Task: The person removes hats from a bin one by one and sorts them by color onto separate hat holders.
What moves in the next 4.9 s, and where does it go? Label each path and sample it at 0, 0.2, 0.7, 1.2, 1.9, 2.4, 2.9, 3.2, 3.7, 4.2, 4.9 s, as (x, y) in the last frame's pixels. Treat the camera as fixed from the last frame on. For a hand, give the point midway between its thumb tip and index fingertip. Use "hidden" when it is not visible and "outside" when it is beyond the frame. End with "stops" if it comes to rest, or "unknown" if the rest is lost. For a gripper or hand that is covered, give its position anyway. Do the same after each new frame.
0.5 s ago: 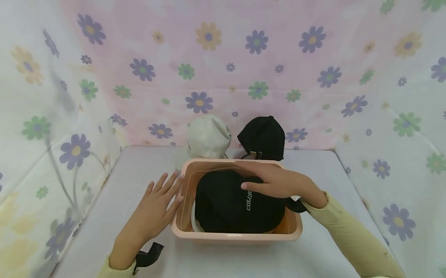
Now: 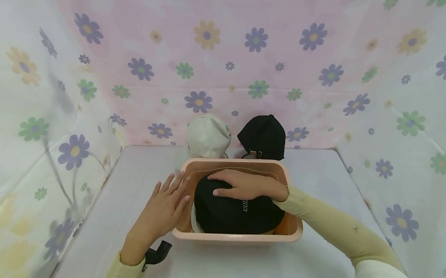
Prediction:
black cap with white lettering: (236, 204) (236, 204) (237, 206) (237, 205) (234, 203) (235, 200) (237, 192) (238, 184) (245, 155) (266, 132) (271, 131)
right hand: (207, 186) (204, 186) (201, 196) (201, 200) (209, 191) (220, 181) (227, 171) (232, 163) (250, 131) (276, 103) (275, 108)

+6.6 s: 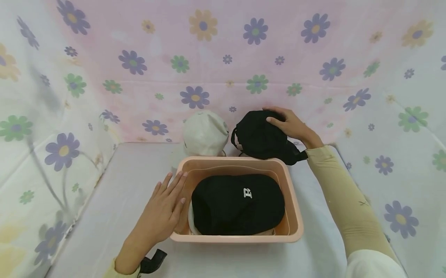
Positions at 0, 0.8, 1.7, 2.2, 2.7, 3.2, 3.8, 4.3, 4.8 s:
left hand: (182, 186) (194, 146) (230, 124) (234, 125) (237, 123) (243, 122) (240, 127) (238, 128) (237, 129)
right hand: (261, 114) (281, 123) (291, 145) (290, 147) (288, 146) (288, 139) (287, 138) (287, 140) (286, 142)

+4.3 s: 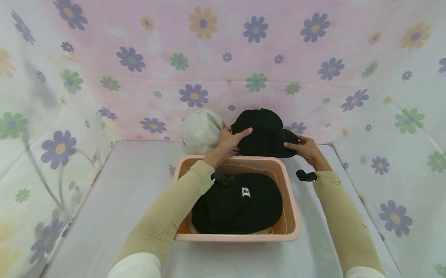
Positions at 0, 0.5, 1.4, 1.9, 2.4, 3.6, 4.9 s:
left hand: (237, 127) (236, 128) (227, 118) (199, 147) (189, 180) (187, 187) unknown
right hand: (286, 139) (285, 141) (281, 134) (269, 164) (259, 186) (209, 197) (208, 198)

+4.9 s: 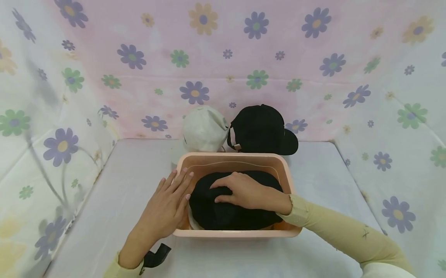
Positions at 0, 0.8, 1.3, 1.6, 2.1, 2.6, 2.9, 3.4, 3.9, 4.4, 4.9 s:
black cap with letter B: (235, 202) (234, 199) (233, 195) (234, 192) (240, 173) (260, 124) (266, 114) (266, 119) (265, 125) stops
right hand: (208, 196) (217, 188) (227, 179) (233, 175) (249, 149) (277, 96) (277, 87) (266, 95) (260, 105) (258, 112) (257, 116)

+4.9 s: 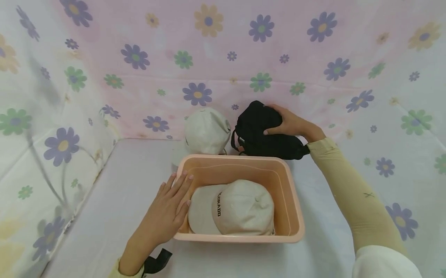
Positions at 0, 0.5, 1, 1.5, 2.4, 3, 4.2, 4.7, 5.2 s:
left hand: (187, 188) (187, 188) (186, 149) (222, 116) (237, 118) (241, 116) (245, 125) (244, 128) (239, 128)
right hand: (260, 119) (260, 118) (274, 112) (292, 131) (295, 141) (296, 129) (293, 136) (291, 139) (289, 141)

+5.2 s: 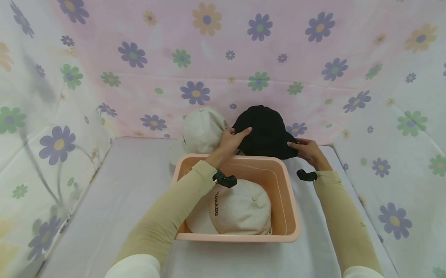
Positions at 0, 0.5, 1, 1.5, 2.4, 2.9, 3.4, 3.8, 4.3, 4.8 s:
left hand: (237, 128) (238, 128) (233, 121) (231, 122) (243, 161) (252, 179) (259, 189) (260, 195) (257, 196) (255, 195)
right hand: (287, 141) (288, 142) (291, 138) (286, 141) (269, 194) (271, 202) stops

